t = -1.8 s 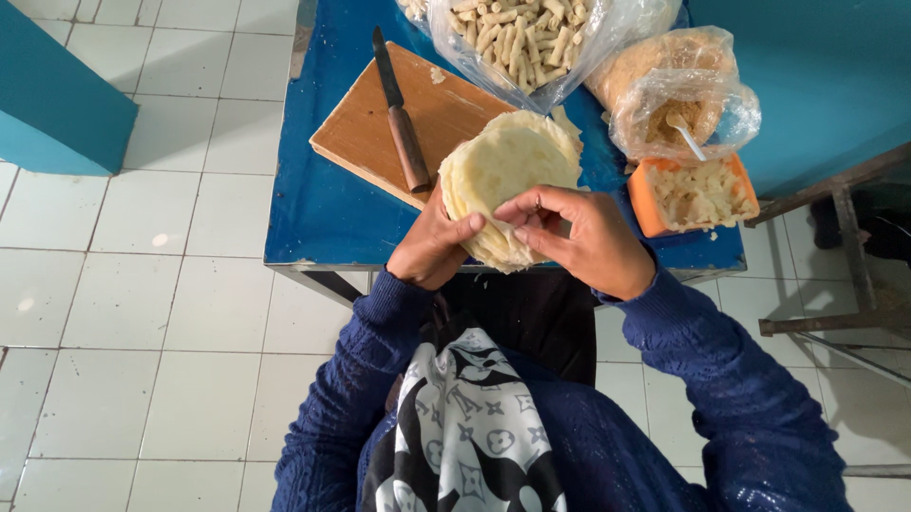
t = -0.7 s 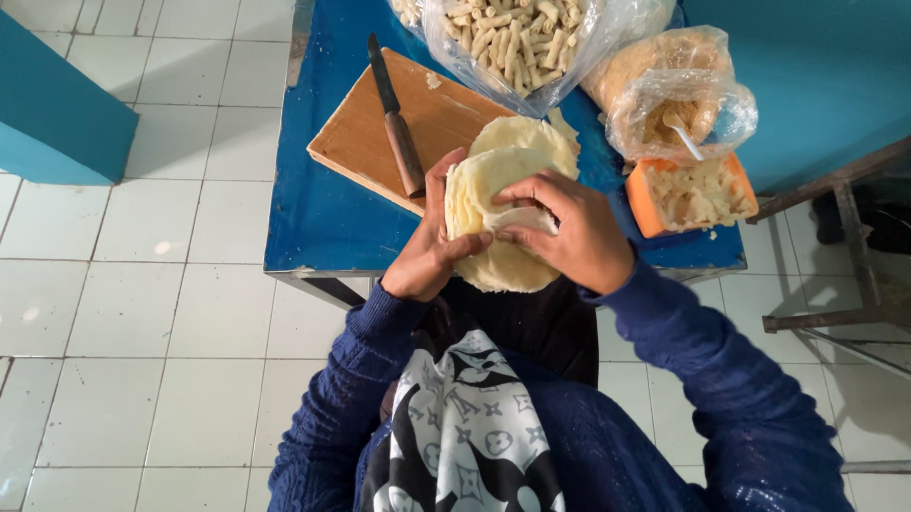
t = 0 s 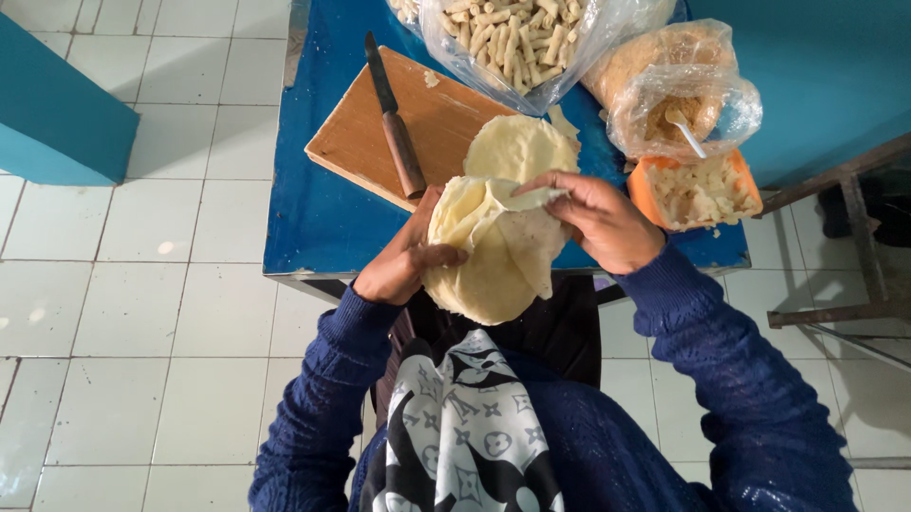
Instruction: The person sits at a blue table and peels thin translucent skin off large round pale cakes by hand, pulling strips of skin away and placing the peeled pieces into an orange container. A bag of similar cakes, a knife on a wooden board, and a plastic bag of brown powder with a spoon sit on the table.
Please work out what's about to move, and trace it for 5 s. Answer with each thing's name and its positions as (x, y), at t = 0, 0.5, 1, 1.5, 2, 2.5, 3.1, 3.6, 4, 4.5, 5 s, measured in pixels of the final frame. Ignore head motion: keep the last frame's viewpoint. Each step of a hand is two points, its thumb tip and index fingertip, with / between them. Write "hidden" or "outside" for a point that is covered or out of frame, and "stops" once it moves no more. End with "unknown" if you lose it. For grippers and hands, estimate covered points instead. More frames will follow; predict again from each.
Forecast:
stack of round pale wrappers: (487, 252) (441, 271) (407, 250) (364, 238) (428, 181) (440, 182) (455, 193) (442, 202) (426, 217) (384, 223) (361, 212)
thin round pale wrapper: (527, 228) (523, 265) (616, 174) (519, 166) (525, 152) (525, 152) (525, 152) (525, 152) (525, 152) (525, 152) hidden
thin round pale wrapper: hidden hidden hidden hidden hidden (472, 196) (493, 185) (504, 203) (530, 220) (619, 118) (519, 157)
left hand: (460, 260)/(471, 189) (401, 253)/(430, 207) (349, 258)/(365, 205) (312, 263)/(320, 204) (429, 231)/(390, 167) (441, 213)/(413, 157) (442, 206)/(426, 163) (415, 208)/(411, 165) (379, 216)/(398, 187) (328, 237)/(347, 207) (311, 240)/(327, 201)
right hand: (547, 208)/(524, 198) (564, 234)/(532, 230) (664, 165)/(642, 154) (520, 212)/(498, 178) (492, 206)/(490, 170) (496, 178)/(494, 181) (494, 163)/(498, 158) (529, 186)/(506, 173) (586, 205)/(561, 191) (653, 98)/(637, 95) (516, 199)/(498, 175)

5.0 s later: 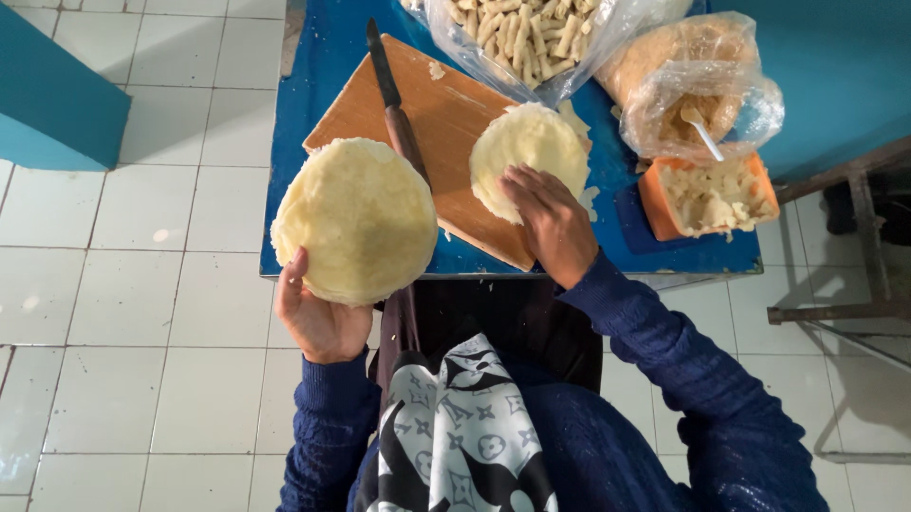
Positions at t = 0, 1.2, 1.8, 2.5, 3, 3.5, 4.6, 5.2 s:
stack of round pale wrappers: (354, 222) (451, 177) (463, 184) (458, 182) (452, 207) (442, 211) (339, 207) (381, 200)
thin round pale wrapper: hidden hidden hidden (492, 231) (521, 231) (511, 232) (525, 171) (526, 175)
left hand: (298, 254)/(317, 209) (424, 221)/(431, 175) (456, 231)/(442, 185) (459, 256)/(433, 180) (430, 258)/(423, 183) (416, 254)/(417, 186) (287, 246)/(295, 202) (330, 234)/(344, 193)
right hand: (524, 207)/(504, 181) (463, 235)/(466, 224) (478, 225)/(480, 223) (471, 204)/(487, 187) (547, 182)/(518, 174) (529, 212)/(508, 191) (553, 179)/(520, 158) (531, 219)/(531, 165)

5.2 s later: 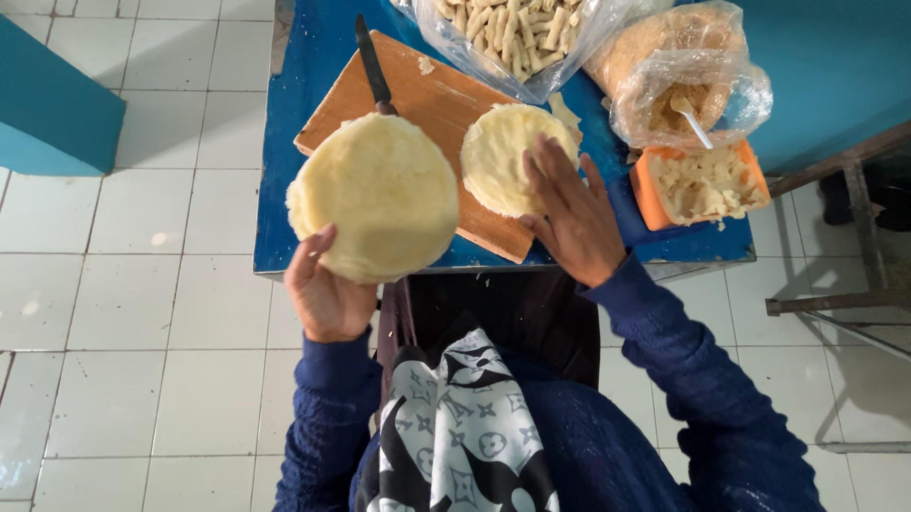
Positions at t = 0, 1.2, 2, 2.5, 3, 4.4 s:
stack of round pale wrappers: (374, 198) (447, 188) (405, 219) (344, 218) (349, 226) (483, 193)
thin round pale wrapper: hidden (467, 200) (531, 209) (522, 134) (515, 168) (486, 165)
left hand: (324, 232)/(338, 191) (436, 207)/(421, 155) (350, 226)/(374, 193) (285, 241)/(303, 204) (293, 248)/(312, 212) (453, 211)/(458, 164)
right hand: (524, 215)/(522, 161) (460, 211)/(470, 176) (598, 187)/(569, 174) (549, 172)/(530, 139) (532, 211)/(508, 171) (485, 222)/(481, 220)

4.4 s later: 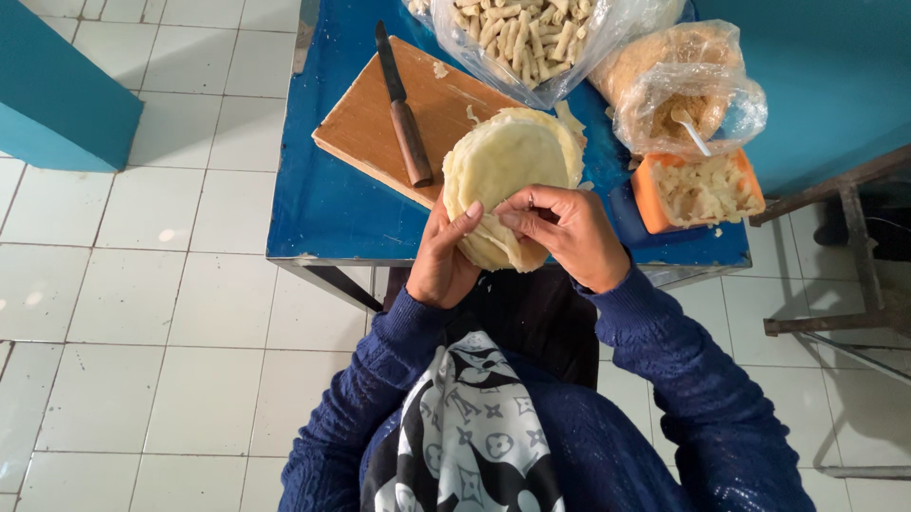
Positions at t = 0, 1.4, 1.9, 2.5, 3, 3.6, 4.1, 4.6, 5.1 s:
stack of round pale wrappers: (504, 189) (515, 200) (522, 202) (546, 234) (554, 220) (559, 231) (562, 250) (557, 254) (542, 240)
left hand: (474, 205)/(479, 161) (495, 252)/(488, 171) (504, 235)/(493, 171) (483, 242)/(512, 213) (515, 266)/(523, 203) (548, 286)/(533, 211) (548, 276)/(543, 229) (549, 285)/(544, 239) (516, 257)/(512, 216)
right hand: (505, 219)/(500, 217) (553, 209)/(550, 213) (537, 225)/(525, 222) (519, 231)/(516, 204) (528, 243)/(556, 230) (550, 251)/(563, 251) (571, 279)/(574, 277) (571, 261)/(574, 264) (584, 247)/(579, 249)

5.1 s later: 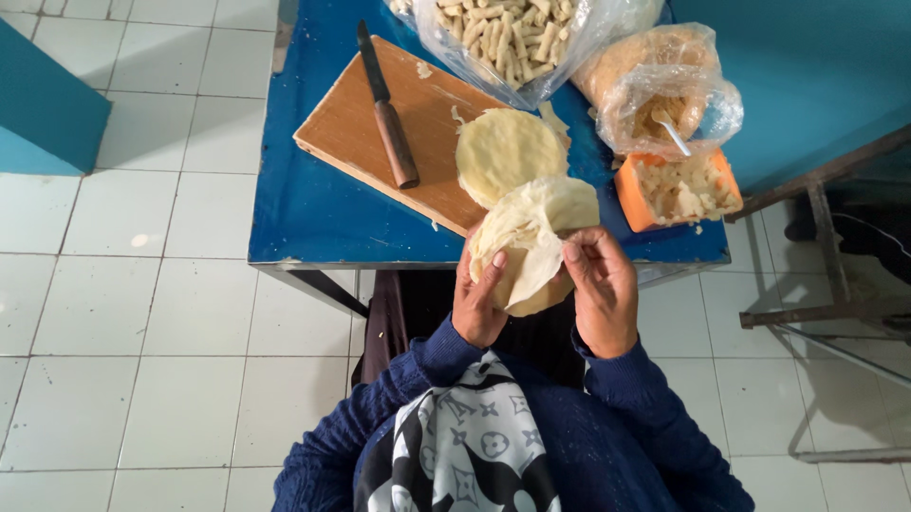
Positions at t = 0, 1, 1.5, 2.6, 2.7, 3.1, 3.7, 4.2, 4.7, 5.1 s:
stack of round pale wrappers: (530, 239) (440, 214) (367, 220) (323, 218) stops
thin round pale wrapper: (537, 259) (506, 213) (484, 197) (498, 170) (503, 192) (524, 223) (514, 224) (510, 223) (500, 218) (488, 212)
thin round pale wrapper: (537, 259) (507, 213) (484, 197) (498, 170) (503, 192) (521, 223) (512, 224) (507, 224) (501, 218) (485, 213)
left hand: (503, 257)/(499, 216) (402, 218)/(403, 186) (310, 227)/(329, 193) (521, 211)/(492, 189) (506, 210)/(485, 191) (505, 214)/(502, 203) (503, 218)/(506, 210) (500, 218)/(501, 216) (492, 216)/(494, 214) (468, 198)/(470, 192)
right hand: (570, 246)/(566, 248) (530, 185)/(537, 189) (543, 167)/(529, 158) (540, 150)/(525, 147) (535, 179)/(525, 179) (522, 208)/(524, 211) (517, 212)/(519, 213) (518, 212)/(518, 215) (522, 212)/(520, 213) (519, 187)/(494, 180)

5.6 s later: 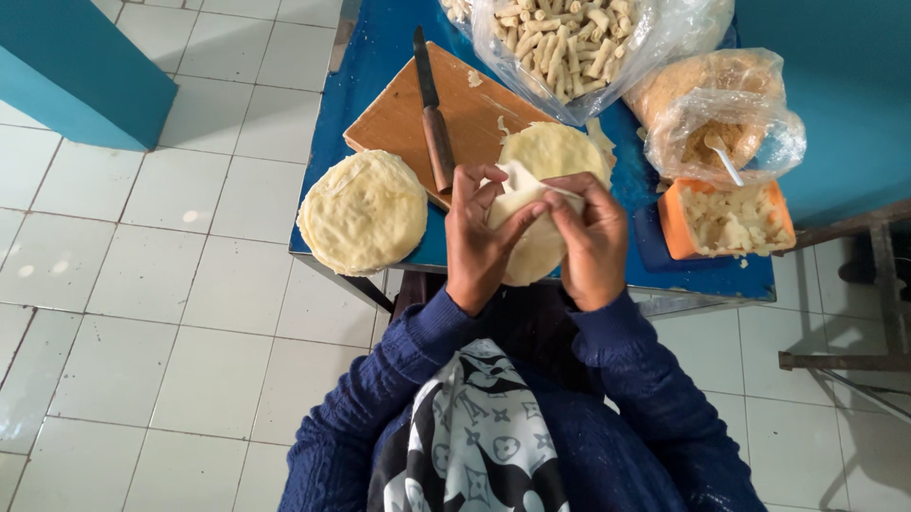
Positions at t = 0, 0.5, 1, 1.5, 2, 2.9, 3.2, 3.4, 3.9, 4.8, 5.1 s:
stack of round pale wrappers: (363, 212) (363, 212) (363, 212) (363, 212) (363, 212) (363, 212) (363, 212) (363, 212) (366, 215) (488, 246) (522, 185)
thin round pale wrapper: (525, 222) (523, 213) (553, 212) (696, 153) (555, 177) hidden hidden hidden hidden hidden hidden
thin round pale wrapper: (521, 218) (531, 202) (470, 208) (322, 189) (361, 192) (563, 178) (560, 181) (560, 168) (560, 168) (560, 168) hidden
left hand: (539, 203)/(505, 180) (507, 183)/(507, 176) (425, 158)/(449, 173) (273, 151)/(305, 141) (316, 157)/(346, 139) (532, 156)/(529, 131) (526, 157)/(526, 126) (525, 155)/(521, 117) (330, 197)/(306, 183) (437, 256)/(455, 205) (483, 192)/(513, 168)
right hand: (552, 196)/(549, 194) (551, 214)/(527, 187) (599, 219)/(568, 203) (744, 153)/(720, 129) (556, 218)/(543, 188) (577, 166)/(596, 146) (577, 171)/(594, 142) (580, 169)/(598, 133) (507, 195)/(509, 155) (528, 200)/(517, 151) (531, 189)/(542, 154)

